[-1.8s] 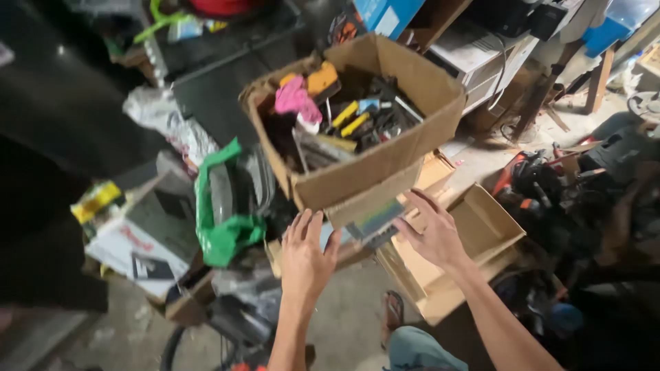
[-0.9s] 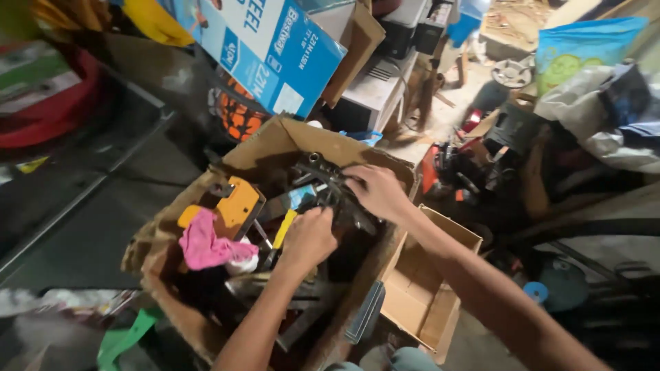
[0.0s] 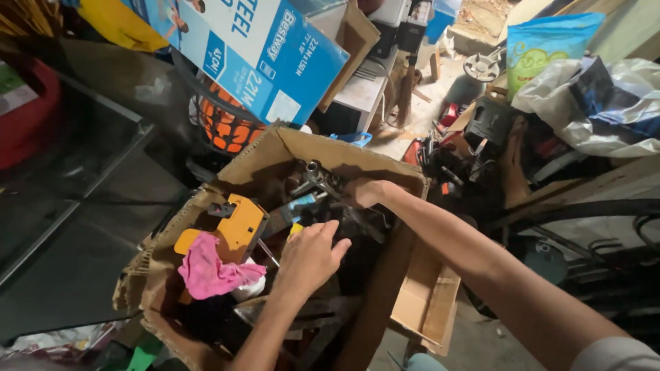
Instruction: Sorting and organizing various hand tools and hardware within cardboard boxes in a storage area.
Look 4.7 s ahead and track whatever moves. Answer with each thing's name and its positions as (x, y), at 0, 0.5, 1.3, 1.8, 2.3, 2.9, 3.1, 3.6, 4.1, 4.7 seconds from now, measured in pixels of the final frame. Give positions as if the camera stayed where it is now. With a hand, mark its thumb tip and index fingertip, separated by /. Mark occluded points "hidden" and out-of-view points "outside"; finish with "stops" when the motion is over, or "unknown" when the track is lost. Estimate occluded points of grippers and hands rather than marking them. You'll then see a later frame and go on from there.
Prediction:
small open cardboard box: (428, 294) (428, 294) (428, 294) (433, 277) (449, 275) (449, 271) (451, 263) (451, 269) stops
short ratchet wrench with dark grip: hidden (333, 193) (431, 256) (389, 322) (390, 333) (403, 331) (410, 320) (408, 303) stops
long steel ratchet wrench with socket: (328, 185) (328, 185) (328, 185) (328, 185) (328, 185) (328, 185) (328, 185) (328, 185) (328, 185) (333, 170)
left hand: (347, 242)/(334, 228) (338, 207)/(329, 189) (458, 294)/(446, 287) (415, 340)/(407, 348) (424, 335)/(420, 343) (426, 333)/(423, 341) (434, 315)/(423, 322) (478, 209)/(456, 198) (391, 205)/(369, 200) (371, 210)/(352, 203)
right hand: (339, 206)/(350, 203) (355, 197)/(365, 190) (467, 250)/(468, 258) (425, 315)/(420, 311) (423, 324)/(417, 317) (430, 315)/(427, 316) (445, 306)/(438, 298) (490, 190)/(485, 175) (345, 174)/(340, 164) (330, 184)/(335, 178)

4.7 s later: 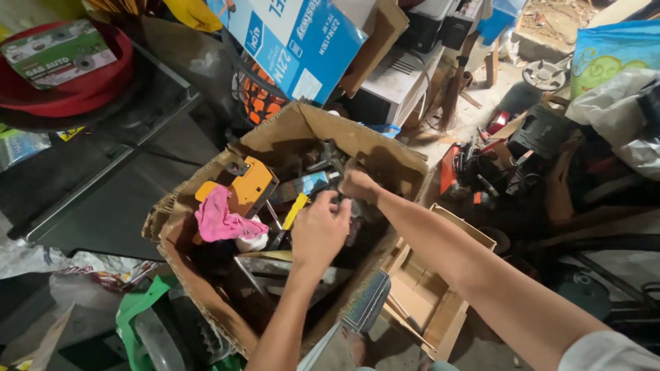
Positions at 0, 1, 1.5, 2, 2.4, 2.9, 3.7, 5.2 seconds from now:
small open cardboard box: (425, 294) (425, 294) (425, 294) (425, 294) (425, 294) (425, 294) (459, 276) (493, 288)
long steel ratchet wrench with socket: (341, 170) (551, 272) (492, 293) (472, 303) (459, 300) (447, 296) (441, 296) outside
left hand: (347, 202)/(335, 195) (505, 261)/(481, 251) (471, 297)/(459, 294) (440, 304)/(430, 300) (440, 323)/(431, 322) (433, 327)/(422, 327) (427, 325)/(413, 328) (462, 353)/(452, 348)
right hand: (336, 182)/(342, 177) (502, 242)/(497, 250) (472, 285)/(464, 275) (452, 300)/(452, 296) (446, 301)/(441, 297) (438, 300)/(433, 296) (432, 301)/(427, 299) (524, 312)/(515, 309)

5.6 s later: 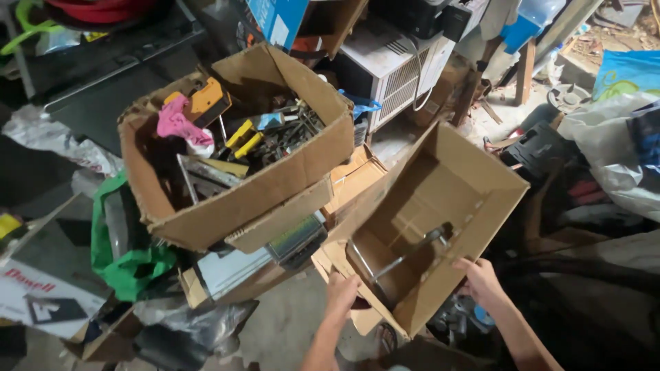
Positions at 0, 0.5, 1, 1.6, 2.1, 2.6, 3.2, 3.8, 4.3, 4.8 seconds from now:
small open cardboard box: (425, 232) (379, 266) (275, 270) (265, 252) (275, 250) (255, 202) stops
left hand: (355, 279)/(354, 275) (304, 316)/(301, 306) (233, 298)/(232, 299) (226, 301)/(228, 299) (233, 303)/(227, 304) (219, 274)/(226, 288) (169, 198)/(157, 189) (205, 160)/(201, 155) (201, 162)/(200, 157) (243, 163)/(234, 149)
right hand: (457, 264)/(450, 260) (417, 302)/(413, 289) (321, 306)/(316, 300) (341, 278)/(337, 275) (381, 259)/(388, 253) (382, 205)/(402, 193) (339, 115)/(345, 101) (289, 167)/(281, 169) (287, 149)/(278, 153) (290, 176)/(283, 167)

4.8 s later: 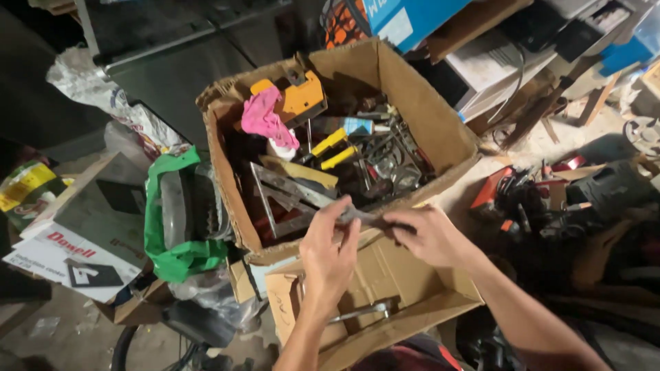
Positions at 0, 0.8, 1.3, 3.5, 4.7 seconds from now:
small open cardboard box: (376, 294) (376, 294) (376, 294) (367, 293) (380, 268)
double open-end wrench: (371, 220) (342, 297) (345, 288) stops
left hand: (354, 221)/(344, 199) (322, 306)/(321, 300) (304, 282)/(302, 283) unknown
right hand: (396, 233)/(387, 217) (358, 290)/(353, 287) (374, 260)/(372, 250) (436, 239)/(427, 239) (358, 162)/(363, 156)

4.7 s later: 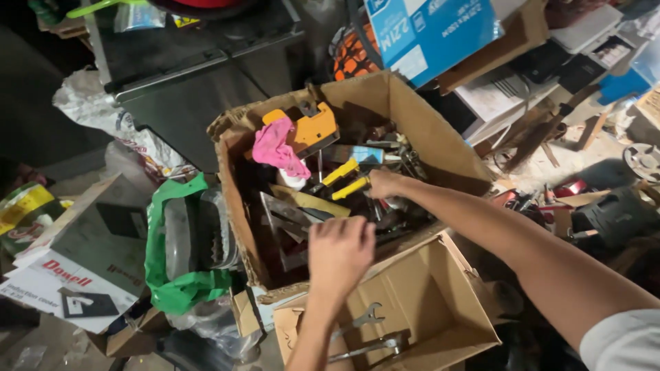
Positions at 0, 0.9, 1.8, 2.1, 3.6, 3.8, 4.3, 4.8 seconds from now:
steel combination wrench: hidden hidden (389, 163) (385, 153) (354, 332) stops
left hand: (369, 225)/(360, 226) (370, 207)/(370, 206) (358, 197)/(352, 196) (386, 168)/(390, 175) (401, 198)/(395, 201) (384, 204)/(380, 208) (384, 201)/(380, 192) (379, 181)/(389, 186)
right hand: (368, 196)/(373, 189) (368, 200)/(373, 196) (395, 171)/(399, 180) (405, 182)/(392, 167) (416, 230)/(419, 228) (438, 198)/(440, 197) (448, 201)/(442, 194) (450, 203)/(446, 196)

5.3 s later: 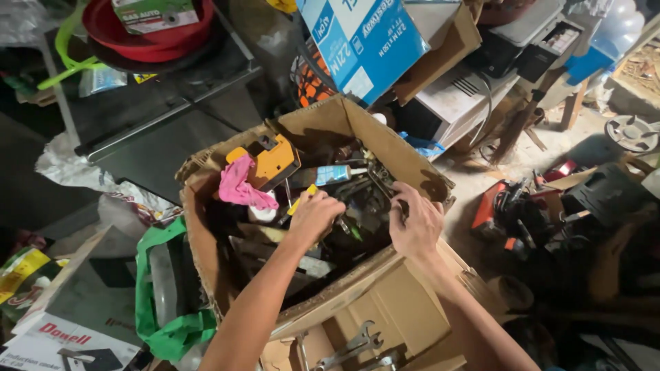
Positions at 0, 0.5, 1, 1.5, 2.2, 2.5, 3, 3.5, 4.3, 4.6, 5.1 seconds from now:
double ring wrench: hidden hidden (332, 192) (390, 295) (341, 317) (327, 316) stops
metal triangular speed square: (263, 263) (263, 263) (263, 263) (263, 263) (263, 263) (263, 263) (267, 266) (259, 249) (366, 316) (367, 345) outside
left hand: (331, 215)/(334, 216) (320, 261)/(324, 254) (316, 231)/(312, 217) (361, 324)/(365, 304) (333, 336)/(332, 327) (336, 334)/(342, 313) (234, 305)/(230, 296) (224, 302)/(219, 294) (348, 338)/(339, 320) outside/(343, 353) outside/(330, 370)
right hand: (396, 204)/(394, 190) (363, 216)/(364, 200) (331, 194)/(325, 200) (392, 290)/(381, 290) (363, 321)/(364, 321) (358, 325)/(359, 321) (295, 269)/(300, 253) (299, 239)/(295, 234) (443, 304)/(417, 279) (401, 328)/(392, 322) outside

